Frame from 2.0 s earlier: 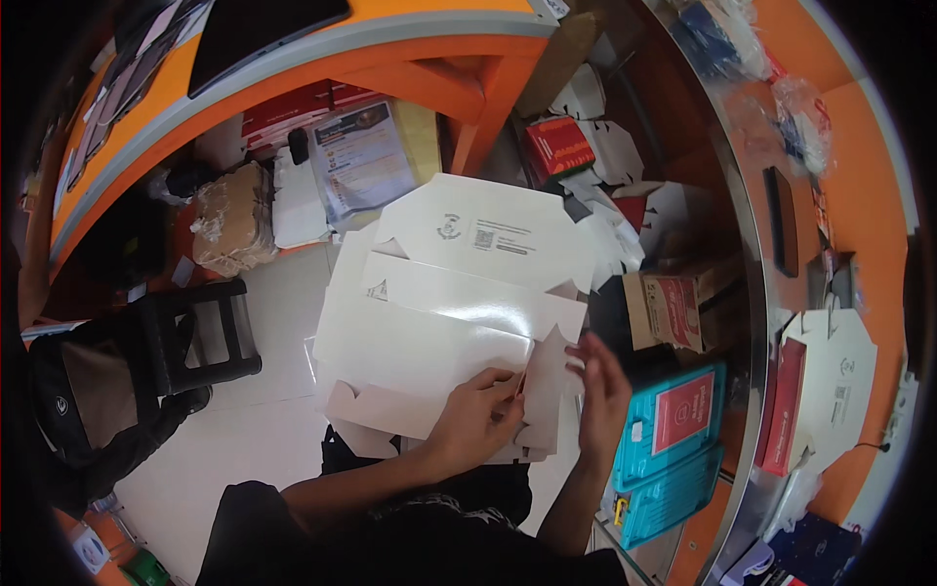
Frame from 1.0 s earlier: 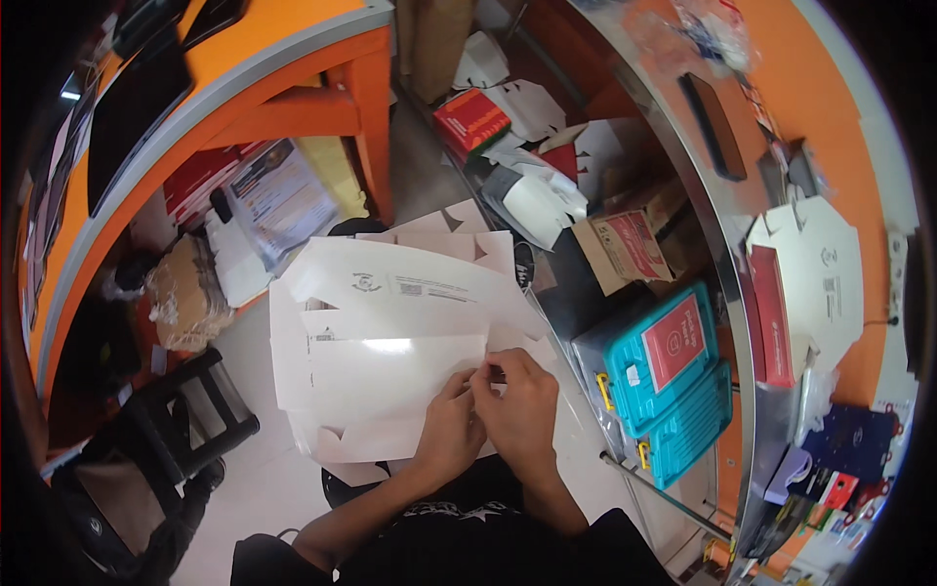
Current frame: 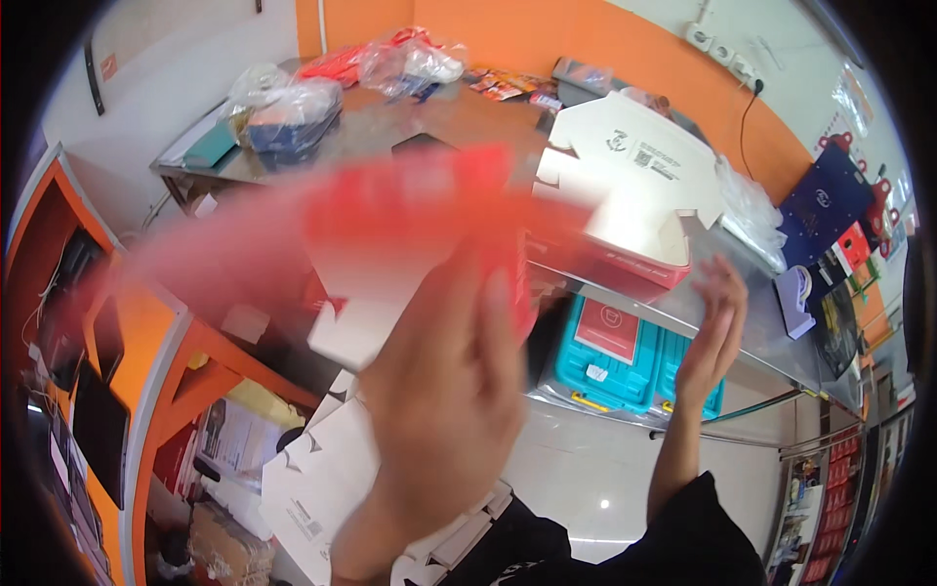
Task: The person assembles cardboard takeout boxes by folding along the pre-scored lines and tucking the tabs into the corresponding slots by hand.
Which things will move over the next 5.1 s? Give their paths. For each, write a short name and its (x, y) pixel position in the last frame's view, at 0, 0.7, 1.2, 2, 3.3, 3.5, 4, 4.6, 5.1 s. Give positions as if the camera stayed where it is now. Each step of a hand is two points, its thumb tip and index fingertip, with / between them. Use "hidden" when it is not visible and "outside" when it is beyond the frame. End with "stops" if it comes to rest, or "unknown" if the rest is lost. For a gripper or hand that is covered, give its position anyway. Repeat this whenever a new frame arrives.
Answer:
red and white cardboard takeout box: (381, 256) (608, 200) stops
red and white cardboard takeout box: (337, 486) (337, 486) (337, 486) (360, 497) (318, 495) (321, 485) (324, 467) (331, 441) (337, 455)
left hand: (501, 289)/(488, 260) (693, 244)/(658, 253) (622, 350)/(595, 301) (322, 538)/(265, 534) (348, 481)/(360, 465) (347, 481)/(360, 465) (381, 479)/(395, 463) (404, 476)/(425, 466) (444, 486)/(415, 461)
right hand: (728, 307)/(706, 270) (688, 258)/(664, 257) (701, 263)/(692, 254) (410, 443)/(410, 396) (435, 503)/(394, 480) (453, 523)/(408, 491) (427, 502)/(394, 460) (420, 489)/(433, 425) (460, 413)/(427, 412)

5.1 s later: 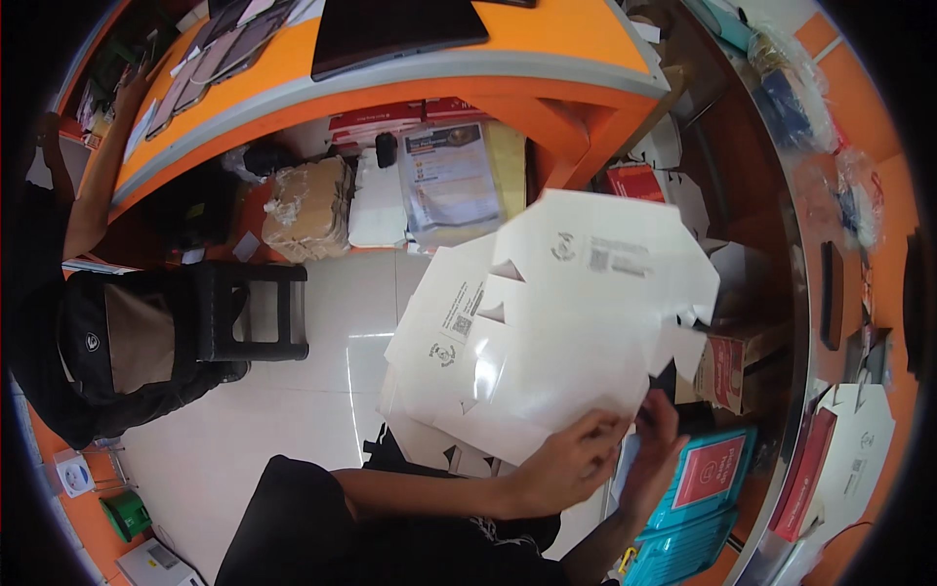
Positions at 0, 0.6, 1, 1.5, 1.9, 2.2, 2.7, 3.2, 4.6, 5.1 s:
red and white cardboard takeout box: (578, 325) (575, 372) (577, 368) (568, 374) (588, 377) (619, 466) (596, 402) (632, 406) (845, 463) (835, 446)
left hand: (619, 459)/(630, 419) (602, 463)/(622, 423) (602, 461)/(622, 421) (597, 461)/(619, 425) (601, 459)/(626, 429) (587, 444)/(607, 417) (588, 399)/(595, 373) (643, 401)/(644, 376) (804, 506)/(810, 475) (784, 548)/(800, 501)
right hand: (693, 439)/(656, 393) (639, 431)/(643, 428) (635, 426)/(639, 431) (620, 429)/(623, 438) (608, 443)/(625, 433) (613, 449)/(636, 426) (629, 424)/(661, 397) (637, 424)/(672, 390) (802, 534)/(798, 515) (794, 508)/(803, 490)

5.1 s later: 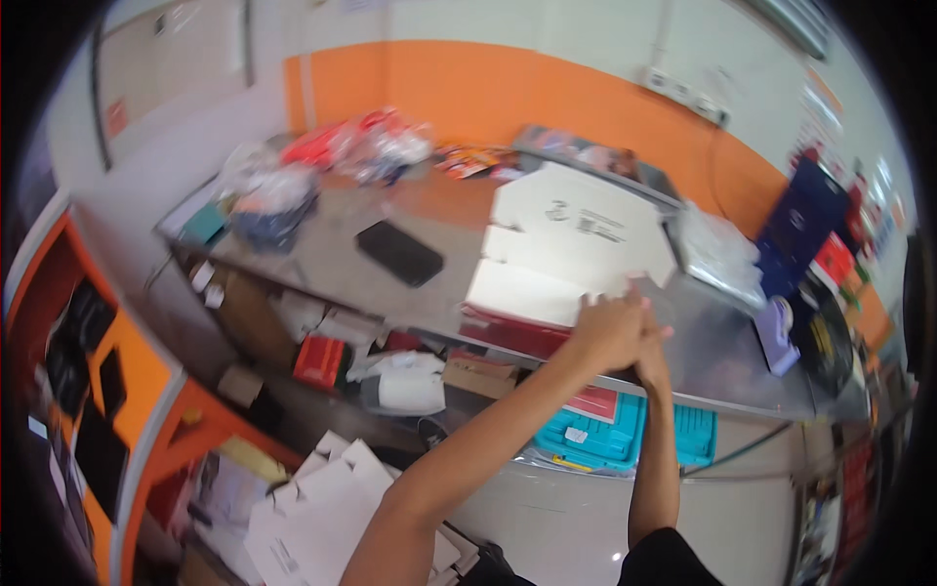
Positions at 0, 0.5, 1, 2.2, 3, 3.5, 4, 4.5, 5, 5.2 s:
red and white cardboard takeout box: (329, 524) (349, 549) (348, 542) (317, 524) (283, 516) (279, 506) (360, 530) (347, 530) stops
left hand: (667, 335)/(625, 306) (273, 574)/(234, 567) (300, 585)/(264, 574) (350, 516)/(354, 503) (352, 530)/(366, 521) (368, 535)/(357, 518) (431, 542)/(427, 527) (435, 544)/(428, 524) stops
right hand: (633, 312)/(624, 293) (449, 489)/(451, 455) (418, 502)/(407, 470) (408, 559)/(379, 518) (398, 556)/(375, 521) (397, 535)/(387, 501) (415, 483)/(417, 478) (404, 515)/(403, 506) (406, 527)/(405, 519) (415, 527)/(412, 519)

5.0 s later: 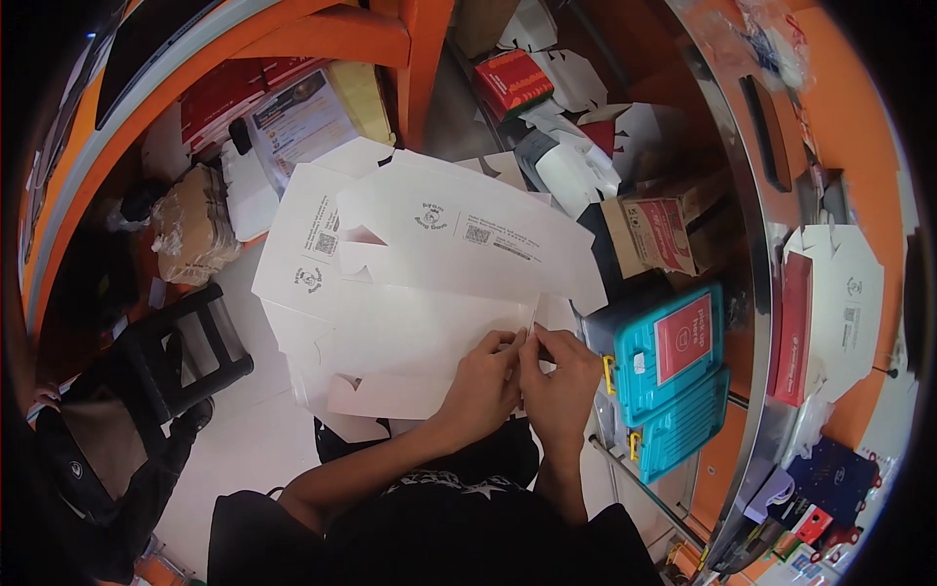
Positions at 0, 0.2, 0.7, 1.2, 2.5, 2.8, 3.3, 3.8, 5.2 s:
red and white cardboard takeout box: (451, 290) (451, 294) (499, 319) (816, 306) (821, 314) (821, 313) (830, 322) stops
red and white cardboard takeout box: (305, 249) (305, 249) (305, 249) (305, 249) (305, 249) (305, 249) (305, 249) (392, 275) (371, 274)
left hand: (521, 376)/(529, 342) (519, 374)/(528, 339) (559, 396)/(573, 367) (733, 393)/(765, 387) (778, 409)/(774, 367) (770, 429)/(773, 379) (645, 271)/(651, 200) (316, 273)/(271, 230) (468, 240)/(490, 245)
right hand: (529, 339)/(532, 327) (533, 345)/(536, 333) (558, 361)/(566, 341) (756, 379)/(795, 372) (794, 386)/(789, 368) (790, 392)/(786, 374) (700, 405)/(702, 393) (511, 286)/(552, 244) (518, 402)/(527, 346)

